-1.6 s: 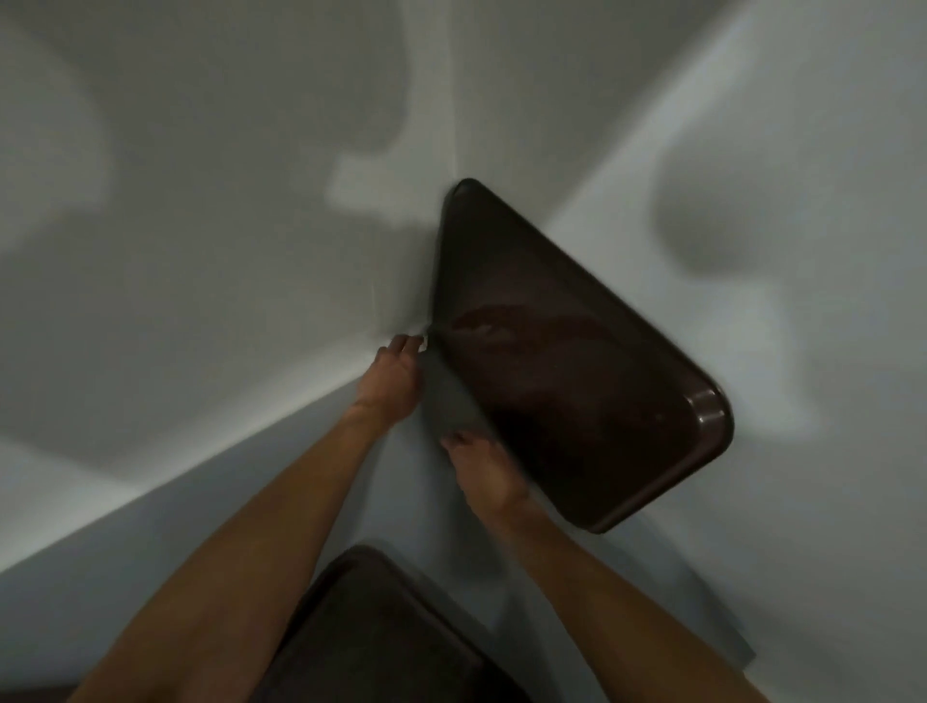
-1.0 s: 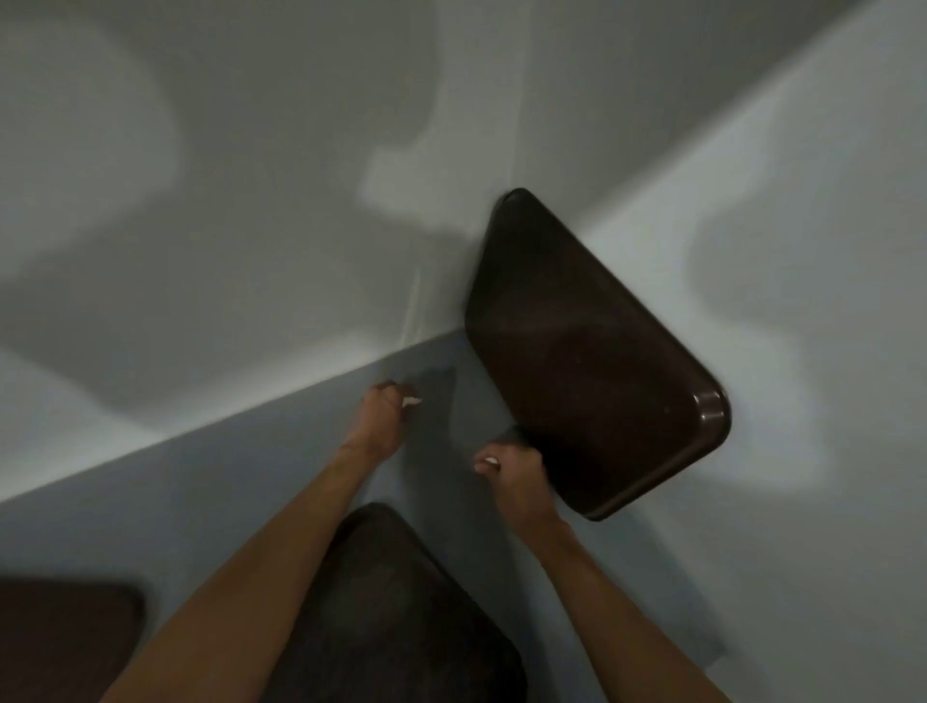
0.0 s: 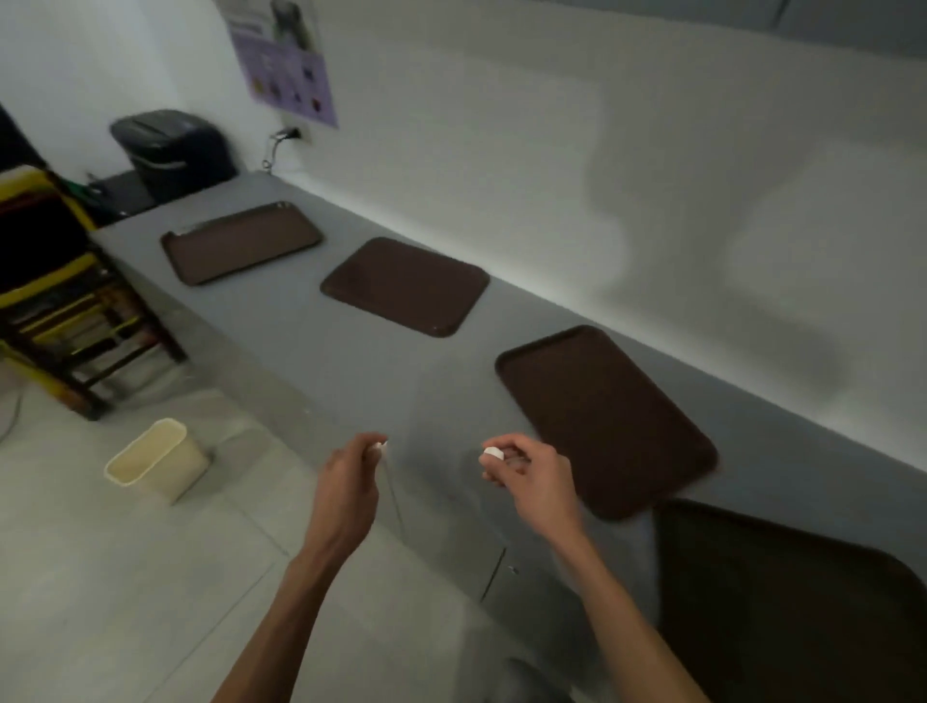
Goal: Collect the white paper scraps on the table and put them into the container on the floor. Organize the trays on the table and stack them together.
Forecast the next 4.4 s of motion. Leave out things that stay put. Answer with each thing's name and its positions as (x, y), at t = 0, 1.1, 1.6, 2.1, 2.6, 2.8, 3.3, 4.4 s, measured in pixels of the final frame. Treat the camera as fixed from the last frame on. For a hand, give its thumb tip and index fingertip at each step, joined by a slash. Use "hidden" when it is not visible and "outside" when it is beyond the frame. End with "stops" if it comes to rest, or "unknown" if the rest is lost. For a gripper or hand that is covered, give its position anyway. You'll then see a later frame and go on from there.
white paper scrap: (381, 446) (38, 399) (57, 408) (113, 441) hidden hidden hidden hidden
white paper scrap: (492, 454) (105, 379) (105, 384) hidden hidden hidden hidden hidden
left hand: (374, 447)/(382, 444) (43, 393)/(41, 394) (62, 405)/(63, 407) (117, 438)/(114, 441) (96, 417)/(89, 418) (81, 390)/(77, 387) (55, 302)/(57, 291) (150, 223)/(156, 220)
right hand: (484, 461)/(487, 454) (103, 382)/(100, 378) (106, 388)/(102, 382) (140, 426)/(136, 422) (121, 393)/(126, 385) (101, 368)/(107, 360) (80, 278)/(91, 271) (220, 258)/(229, 258)

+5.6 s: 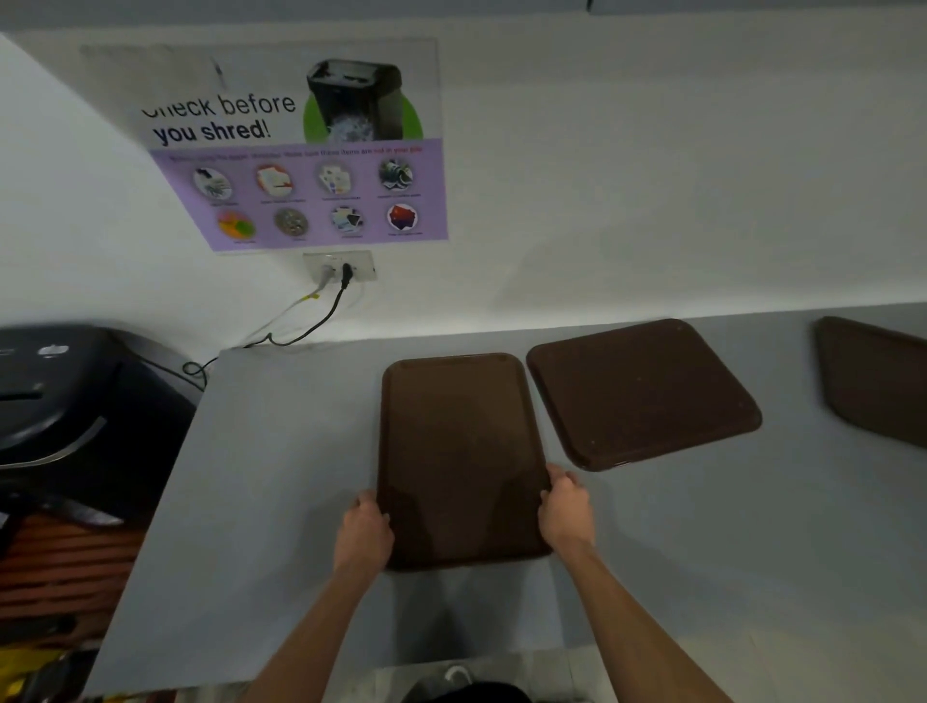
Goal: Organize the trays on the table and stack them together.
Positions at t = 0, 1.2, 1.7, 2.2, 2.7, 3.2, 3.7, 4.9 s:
reddish-brown plastic tray: (643, 391) (643, 391) (636, 393) (634, 398) (636, 362) (577, 325) (495, 415) (452, 474)
left hand: (382, 517)/(371, 511) (534, 440)/(526, 417) (593, 431)/(561, 418) (583, 402)/(573, 420) (591, 333)/(601, 368) (499, 331)/(520, 353) (449, 412)/(453, 405) (405, 452)/(386, 427)
right hand: (552, 496)/(545, 469) (671, 450)/(676, 439) (740, 407)/(760, 410) (740, 395)/(772, 402) (770, 363)/(756, 384) (780, 327)/(799, 318) (621, 439)/(616, 412) (561, 455)/(567, 447)

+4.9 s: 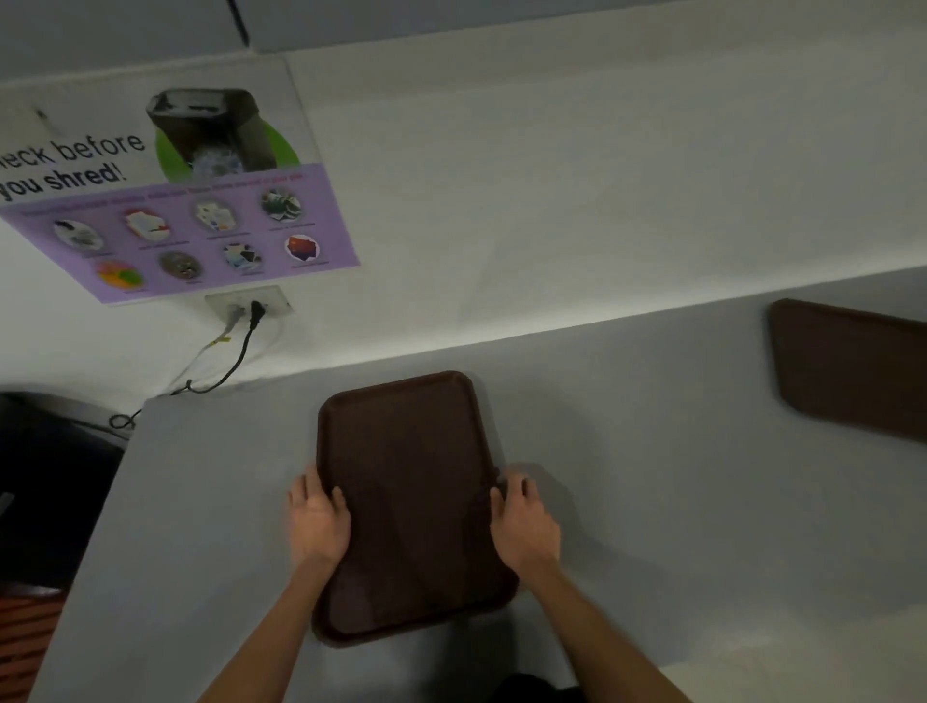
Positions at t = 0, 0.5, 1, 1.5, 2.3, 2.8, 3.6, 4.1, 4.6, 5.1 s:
reddish-brown plastic tray: (411, 500) (358, 483) (358, 483) (358, 483) (358, 483) (358, 483) hidden hidden hidden hidden
reddish-brown plastic tray: (855, 368) (855, 368) (855, 368) (885, 391) (631, 458) (423, 457) (414, 485) (405, 482) stops
left hand: (334, 498)/(313, 473) (581, 407)/(586, 400) (777, 406)/(771, 401) (785, 391)/(772, 391) (552, 400)/(547, 430) (326, 515)/(329, 516) (323, 562)/(318, 551) (395, 518)/(365, 486) (662, 484)/(645, 446) outside
right hand: (498, 487)/(507, 474) (750, 437)/(752, 431) outside outside (771, 365)/(760, 369) (521, 466)/(518, 457) (497, 510)/(511, 469) (534, 501)/(540, 475) (836, 494)/(822, 481) outside

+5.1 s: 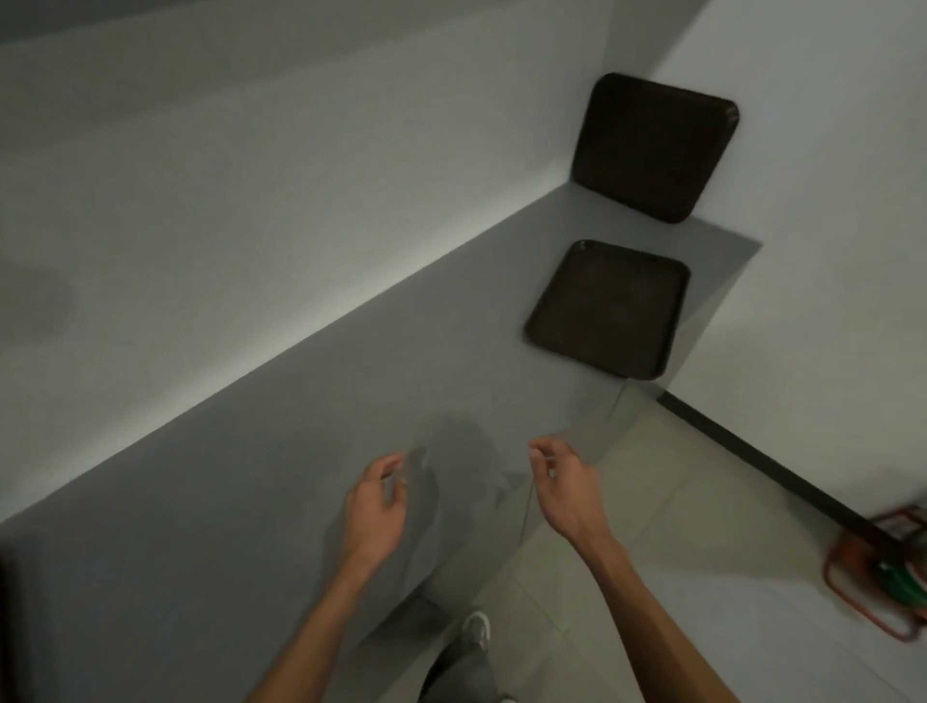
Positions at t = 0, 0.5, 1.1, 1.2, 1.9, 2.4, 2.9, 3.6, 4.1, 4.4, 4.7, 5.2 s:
dark brown worn tray: (611, 309) (611, 309) (605, 314) (592, 316) (351, 442) (31, 649) outside outside outside stops
left hand: (398, 484)/(400, 464) (516, 355)/(511, 349) (528, 354)/(528, 341) (517, 364)/(515, 351) (253, 541)/(282, 549) outside outside outside outside (159, 551)/(142, 520) (364, 450)/(352, 426) (534, 331)/(532, 314)
right hand: (535, 453)/(530, 452) (667, 375)/(678, 374) (660, 378)/(657, 373) (654, 384)/(650, 377) (475, 478)/(469, 461) (200, 628)/(201, 612) outside outside (119, 625)/(120, 593) (311, 495)/(315, 467) (487, 424)/(490, 402) (674, 310)/(674, 303)

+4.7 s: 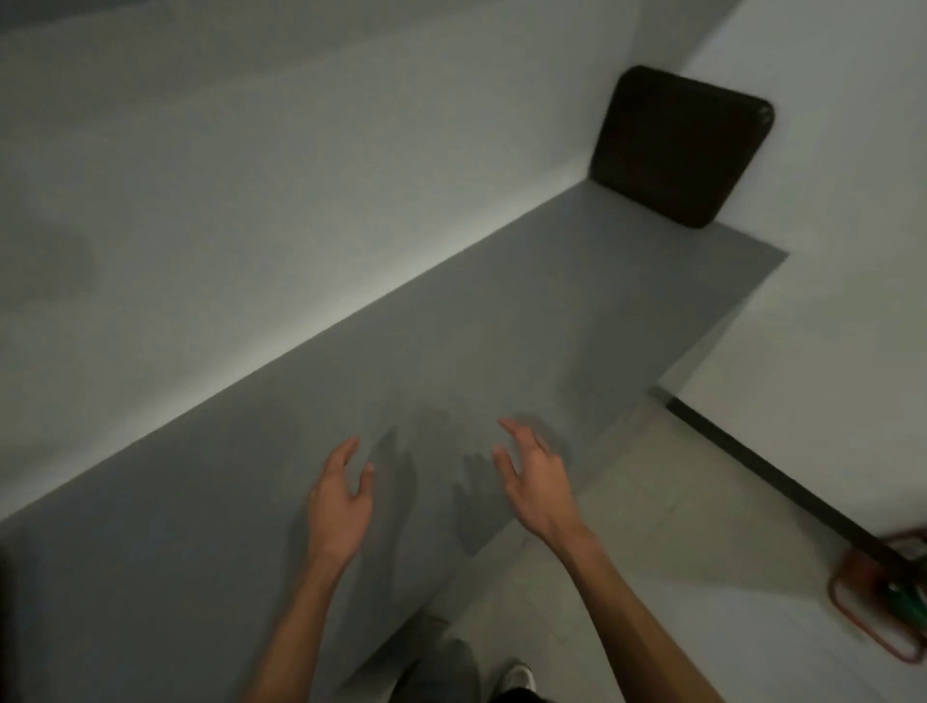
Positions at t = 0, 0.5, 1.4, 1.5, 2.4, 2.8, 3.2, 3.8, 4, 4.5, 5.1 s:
glossy dark brown tray: (679, 145) (679, 145) (648, 179) (646, 183) (558, 280) (481, 380) (358, 511) (157, 650) (86, 667) (2, 692) (56, 692)
left hand: (368, 470)/(356, 444) (550, 346)/(548, 327) (701, 134)/(682, 137) (691, 140)/(683, 132) (616, 211)/(614, 205) (522, 344)/(534, 348) (317, 610)/(330, 610) outside outside outside outside
right hand: (499, 448)/(502, 423) (701, 331)/(701, 322) (768, 126)/(780, 132) (749, 132)/(760, 131) (681, 209)/(662, 212) (592, 270)/(579, 286) (440, 386)/(431, 402) (155, 545)/(161, 560) (65, 581)/(80, 595) outside outside

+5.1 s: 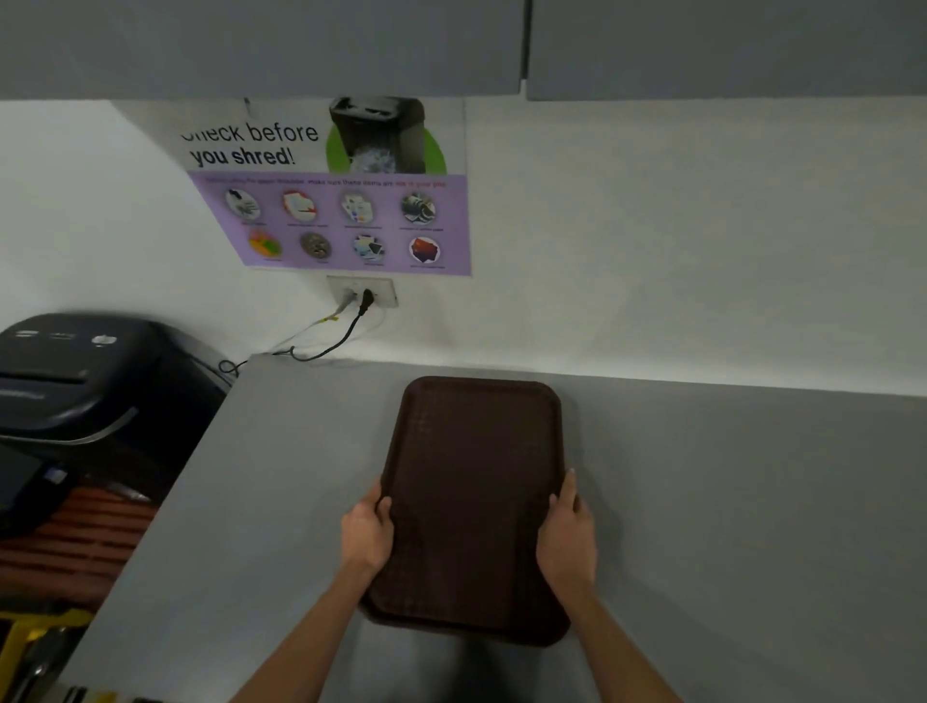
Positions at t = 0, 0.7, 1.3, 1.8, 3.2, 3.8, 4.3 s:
glossy dark brown tray: (472, 504) (484, 504) (510, 511) (514, 504) (492, 430) (522, 431) (523, 434)
left hand: (383, 503)/(382, 479) (401, 521)/(397, 487) (398, 461)/(378, 442) (379, 477)/(390, 460) (376, 482)/(378, 471) (404, 476)/(409, 465) (418, 481)/(401, 459)
right hand: (554, 502)/(577, 474) (575, 525)/(577, 508) (588, 483)/(600, 453) (629, 560)/(661, 534) (605, 464)/(609, 448) (640, 471)/(637, 454) (629, 472)/(640, 472)

